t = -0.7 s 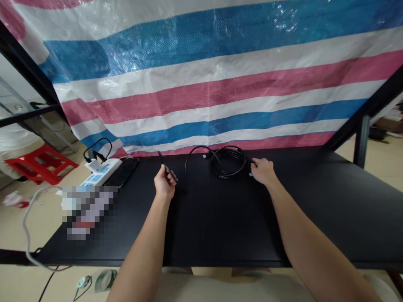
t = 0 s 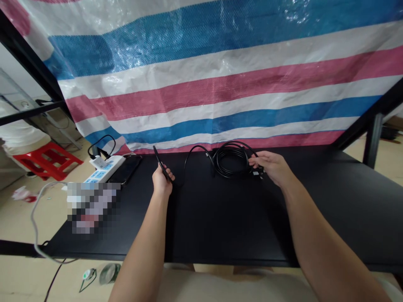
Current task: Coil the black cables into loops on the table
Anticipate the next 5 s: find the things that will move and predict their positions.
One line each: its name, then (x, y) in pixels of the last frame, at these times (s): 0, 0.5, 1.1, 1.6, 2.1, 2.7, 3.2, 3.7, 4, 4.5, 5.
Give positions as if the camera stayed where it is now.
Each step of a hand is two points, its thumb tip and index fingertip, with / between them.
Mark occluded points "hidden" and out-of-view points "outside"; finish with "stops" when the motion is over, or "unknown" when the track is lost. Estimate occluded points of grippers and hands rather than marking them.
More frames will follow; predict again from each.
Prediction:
black cable: (205, 149) (211, 160) (212, 151) (212, 144) (229, 150) (216, 153) (216, 165) (202, 169) (192, 172) (186, 171) (182, 164)
left hand: (160, 161)/(164, 167) (148, 162)/(152, 171) (153, 157)/(157, 168) (155, 157)/(160, 167) (172, 156)/(174, 169) (185, 162)/(185, 177) (212, 175)/(209, 169) (190, 161)/(189, 168) (179, 170)/(179, 169) (176, 172)/(173, 170) (172, 170)/(172, 165)
right hand: (250, 159)/(251, 157) (299, 140)/(291, 154) (238, 164)/(265, 144) (276, 137)/(266, 154) (240, 156)/(249, 160) (216, 168)/(234, 171) (234, 157)/(243, 172) (211, 172)/(212, 179) (202, 173)/(207, 175) (183, 187)/(193, 163) (181, 171)/(190, 160)

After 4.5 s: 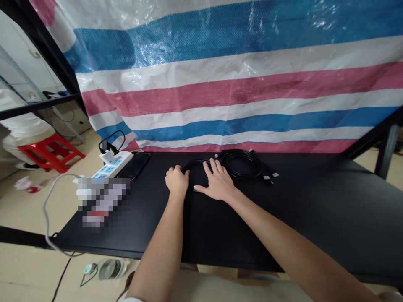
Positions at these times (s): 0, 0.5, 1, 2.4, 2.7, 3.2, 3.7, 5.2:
black cable: (198, 170) (193, 163) (196, 163) (201, 163) stops
black cable: (242, 165) (242, 165) (242, 165) (247, 152) (246, 154) (234, 153) (224, 156) (230, 150)
left hand: (186, 171)/(182, 169) (183, 169)/(183, 163) (205, 182)/(202, 172) (198, 167)/(197, 162) (224, 179)/(218, 164) (202, 167)/(201, 162) (188, 161)/(190, 171) (166, 160)/(171, 165)
right hand: (194, 186)/(203, 163) (191, 171)/(199, 160) (220, 161)/(218, 164) (274, 152)/(271, 155) (276, 155)/(272, 156) (275, 155)/(271, 157) (262, 160)/(261, 168) (304, 146)/(292, 159)

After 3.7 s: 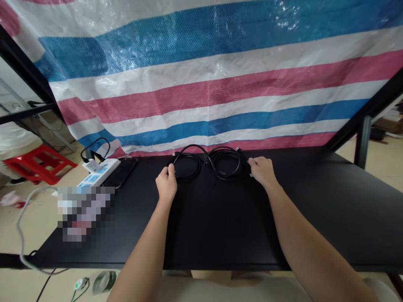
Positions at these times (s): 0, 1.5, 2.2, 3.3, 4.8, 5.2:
black cable: (210, 157) (214, 151) (213, 152) (220, 155) (200, 171) (186, 167)
left hand: (171, 165)/(173, 176) (149, 166)/(154, 171) (152, 162)/(157, 171) (176, 163)/(176, 174) (189, 164)/(184, 170) (176, 162)/(171, 165)
right hand: (246, 158)/(246, 167) (282, 143)/(273, 156) (237, 160)/(252, 157) (248, 146)/(245, 160) (210, 165)/(214, 177) (200, 165)/(199, 173)

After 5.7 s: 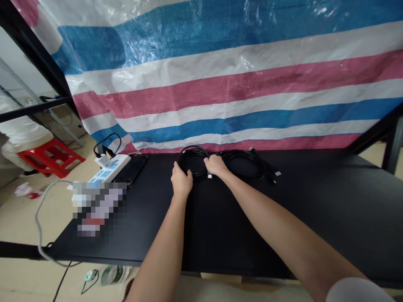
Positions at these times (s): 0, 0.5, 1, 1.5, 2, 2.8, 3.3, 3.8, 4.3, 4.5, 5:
black cable: (193, 162) (194, 164) (197, 164) (202, 164) stops
black cable: (244, 165) (244, 165) (244, 165) (244, 165) (245, 164) (251, 162) (230, 150) (228, 148) (237, 151) (237, 157) (235, 157)
left hand: (187, 170)/(177, 161) (202, 176)/(201, 168) (203, 177)/(207, 172) (194, 168)/(195, 164) (190, 169)/(192, 166) (223, 179)/(221, 168) (187, 154)/(187, 173) (175, 154)/(179, 168) (158, 160)/(165, 166) (163, 157)/(169, 165) (180, 155)/(181, 164)
right hand: (205, 158)/(205, 162) (205, 161)/(205, 157) (219, 164)/(212, 164) (267, 162)/(265, 160) (262, 163)/(261, 165) (266, 165)/(265, 162) (271, 160)/(270, 161) (267, 164)/(265, 164) (294, 148)/(297, 151) (292, 144)/(293, 157) (251, 160)/(266, 159)

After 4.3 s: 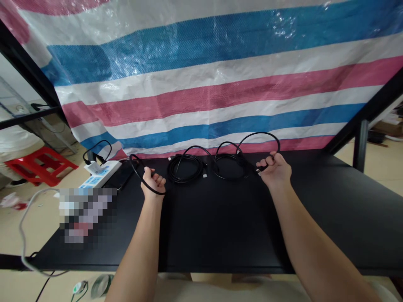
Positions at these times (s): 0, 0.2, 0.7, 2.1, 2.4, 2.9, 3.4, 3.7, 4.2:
black cable: (215, 156) (214, 161) (214, 161) (205, 165) (199, 175) (203, 168) (210, 177) (209, 177) (206, 177)
left hand: (145, 166)/(152, 172) (150, 163)/(156, 171) (165, 160)/(166, 169) (181, 166)/(179, 174) (180, 166)/(178, 172) (184, 162)/(192, 169) (203, 183)/(198, 178) (199, 175)/(191, 181) (199, 175)/(191, 179)
right hand: (270, 151)/(273, 154) (267, 148)/(269, 159) (232, 163)/(247, 162) (239, 161)/(227, 174) (206, 174)/(217, 179) (213, 165)/(222, 177) (218, 166)/(223, 172) (221, 170)/(225, 176) (212, 173)/(221, 181)

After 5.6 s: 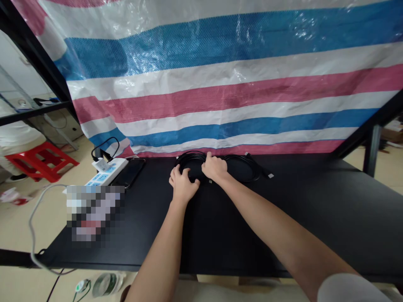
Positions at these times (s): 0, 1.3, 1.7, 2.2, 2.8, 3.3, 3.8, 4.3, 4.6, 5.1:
black cable: (193, 165) (202, 167) stops
black cable: (242, 169) (242, 169) (241, 168) (246, 167) (249, 169) (243, 168) (233, 162) (238, 176) (234, 154) (236, 155)
left hand: (196, 180)/(192, 171) (201, 178)/(201, 169) (201, 180)/(206, 174) (200, 174)/(197, 164) (221, 186)/(215, 162) (215, 179)/(219, 174) (192, 163)/(195, 177) (181, 161)/(190, 179) (156, 162)/(169, 171) (156, 163)/(163, 171)
right hand: (205, 163)/(207, 156) (257, 168)/(262, 170) (257, 172)/(258, 174) (268, 161)/(267, 167) (263, 171)/(258, 170) (282, 149)/(264, 162) (267, 164)/(266, 161) (262, 170)/(260, 167) (267, 162)/(273, 158) (288, 154)/(282, 158)

